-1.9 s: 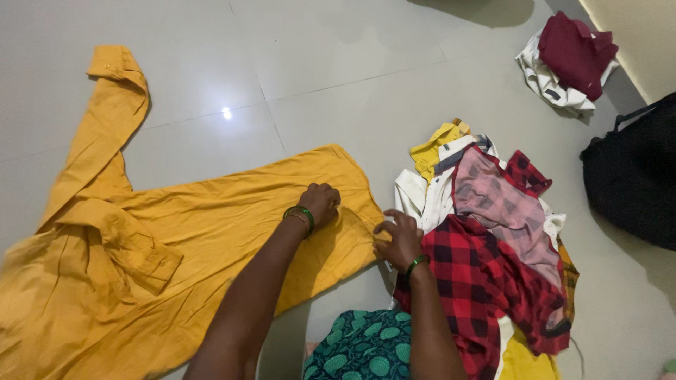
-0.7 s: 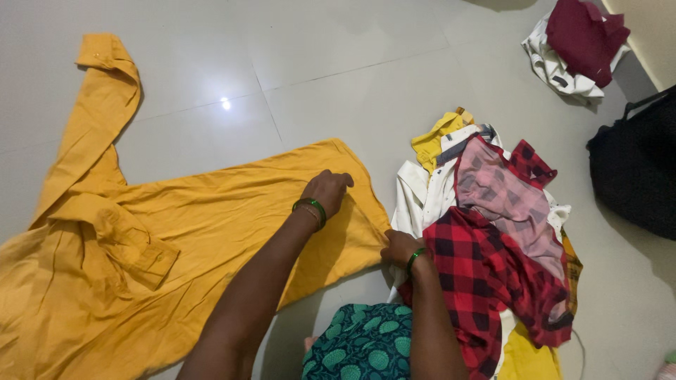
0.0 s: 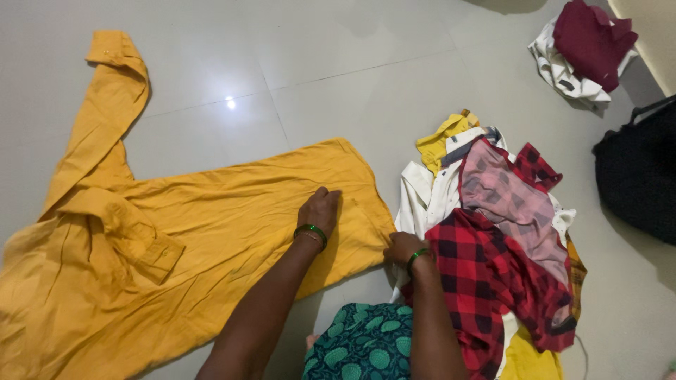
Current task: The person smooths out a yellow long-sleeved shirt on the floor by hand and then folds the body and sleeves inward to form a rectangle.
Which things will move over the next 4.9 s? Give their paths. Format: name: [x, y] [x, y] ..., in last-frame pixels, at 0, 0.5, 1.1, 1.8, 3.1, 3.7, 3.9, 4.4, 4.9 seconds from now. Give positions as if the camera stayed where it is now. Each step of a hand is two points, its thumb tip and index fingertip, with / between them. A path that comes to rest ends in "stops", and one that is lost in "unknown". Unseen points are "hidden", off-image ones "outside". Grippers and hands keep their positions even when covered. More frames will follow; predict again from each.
yellow long-sleeved shirt: [195, 250] [195, 258] [189, 258] [208, 244] [197, 245] [192, 254] stops
left hand: [332, 204]/[338, 198] [226, 303]/[231, 287] [169, 315]/[158, 289] [53, 340]/[29, 338] [61, 327]/[56, 309] [80, 341]/[71, 315] [84, 341]/[74, 314] [78, 345]/[66, 316] [82, 340]/[71, 313]
right hand: [387, 253]/[393, 244] [380, 216]/[386, 208] [333, 222]/[333, 198] [335, 219]/[344, 207] [329, 217]/[337, 210] [329, 219]/[337, 209] [329, 218]/[336, 207] [185, 308]/[182, 300] [206, 331]/[188, 290]

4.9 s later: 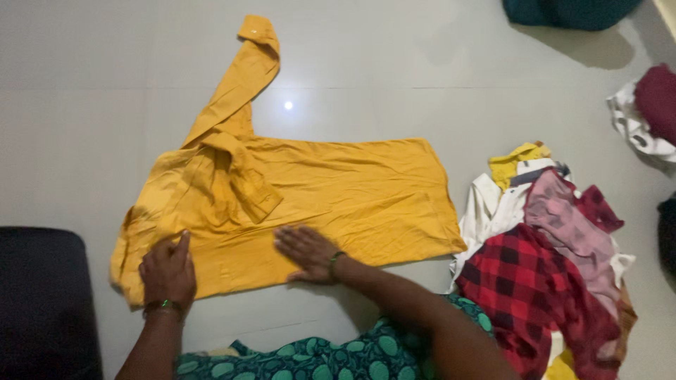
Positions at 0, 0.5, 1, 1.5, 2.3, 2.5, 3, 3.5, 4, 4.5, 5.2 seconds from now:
left hand: [191, 258]/[189, 234] [193, 257]/[192, 231] [193, 253]/[192, 228] [231, 249]/[201, 224] [223, 250]/[197, 224] [204, 247]/[172, 227] [119, 232]/[87, 232] [112, 208]/[113, 234] [127, 233]/[123, 239] [179, 241]/[174, 236] [245, 259]/[249, 243]
right hand: [287, 280]/[277, 241] [426, 206]/[438, 188] [443, 201]/[453, 205] [437, 197]/[445, 204] [441, 197]/[451, 203] [443, 200]/[448, 203] [440, 212]/[450, 212] [442, 212]/[450, 211] [447, 208]/[453, 209] [453, 194]/[455, 191] [414, 197]/[420, 192]

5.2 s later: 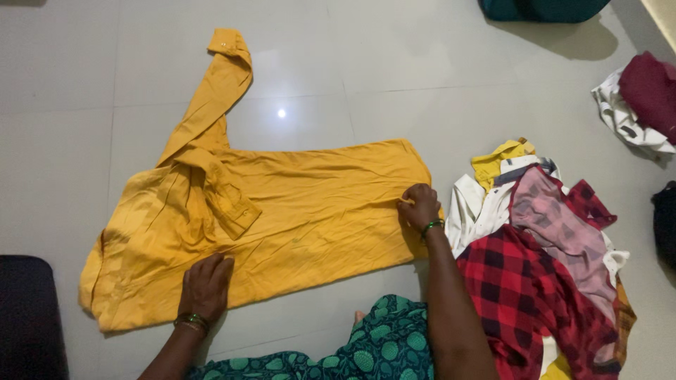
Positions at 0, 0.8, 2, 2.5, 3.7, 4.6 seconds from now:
left hand: [226, 276]/[230, 259] [229, 282]/[230, 256] [233, 291]/[232, 260] [235, 297]/[229, 260] [155, 312]/[149, 277] [127, 277]/[116, 287]
right hand: [398, 203]/[405, 197] [409, 215]/[414, 206] [388, 201]/[390, 185] [352, 243]/[359, 213] [335, 247]/[344, 214] [335, 248]/[344, 214]

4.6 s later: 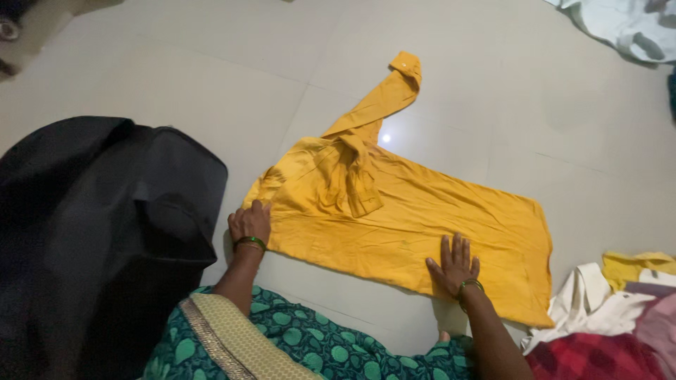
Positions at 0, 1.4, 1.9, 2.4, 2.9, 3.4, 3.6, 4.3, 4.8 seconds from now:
left hand: [269, 206]/[258, 210] [259, 211]/[257, 211] [319, 232]/[327, 220] [283, 232]/[289, 206] [320, 232]/[327, 209] [329, 249]/[337, 222] [330, 248]/[338, 219] [328, 244]/[336, 215] [325, 244]/[334, 217]
right hand: [427, 262]/[446, 237] [426, 263]/[445, 237] [427, 262]/[445, 237] [426, 264]/[445, 238] [425, 263]/[443, 238] [426, 268]/[444, 242] [419, 255]/[443, 232] [341, 263]/[346, 226] [431, 263]/[446, 232]

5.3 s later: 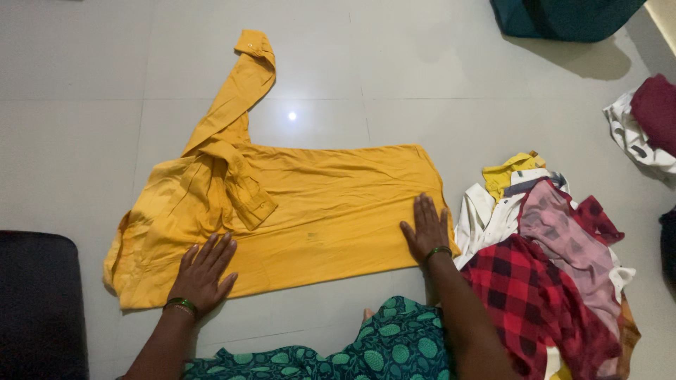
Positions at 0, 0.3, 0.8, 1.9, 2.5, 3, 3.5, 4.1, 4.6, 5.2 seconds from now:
left hand: [233, 275]/[232, 242] [233, 274]/[230, 241] [232, 274]/[231, 240] [238, 263]/[234, 233] [267, 269]/[273, 242] [214, 274]/[222, 246] [172, 277]/[166, 245] [273, 264]/[273, 238] [219, 265]/[215, 237] [222, 279]/[208, 257]
right hand: [403, 223]/[420, 197] [389, 214]/[407, 189] [359, 241]/[362, 211] [387, 223]/[403, 195] [389, 228]/[403, 201] [390, 226]/[404, 199] [392, 223]/[405, 196] [285, 268]/[279, 235] [395, 220]/[406, 192] [407, 235]/[414, 221]

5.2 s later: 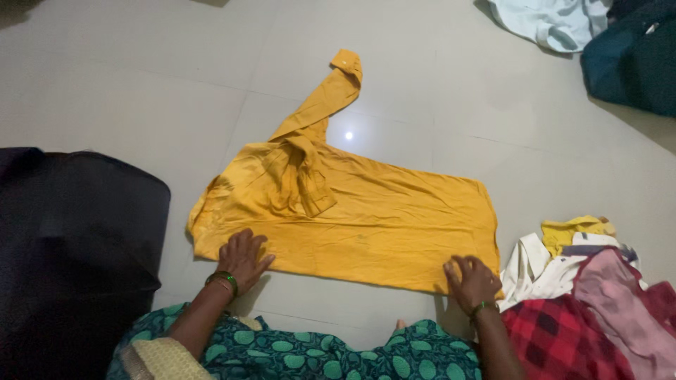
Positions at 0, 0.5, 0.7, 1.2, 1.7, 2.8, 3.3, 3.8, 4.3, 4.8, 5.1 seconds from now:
yellow long-sleeved shirt: [341, 214] [340, 225] [340, 223] [347, 222] [342, 222] [339, 221] [331, 220] [327, 220] [341, 225] [337, 224] [332, 224]
left hand: [272, 259]/[263, 237] [265, 280]/[256, 263] [268, 262]/[257, 256] [263, 221]/[274, 225] [256, 216]/[271, 221] [253, 255]/[258, 254] [229, 256]/[230, 254] [224, 259]/[220, 259] [217, 258]/[183, 265] [281, 223]/[274, 220] [283, 219]/[279, 218]
right hand: [447, 267]/[456, 256] [439, 301]/[446, 295] [431, 283]/[442, 278] [325, 210]/[342, 204] [368, 132]/[378, 134] [488, 234]/[484, 224] [468, 256]/[473, 246] [459, 258]/[465, 250] [455, 255]/[459, 258] stops

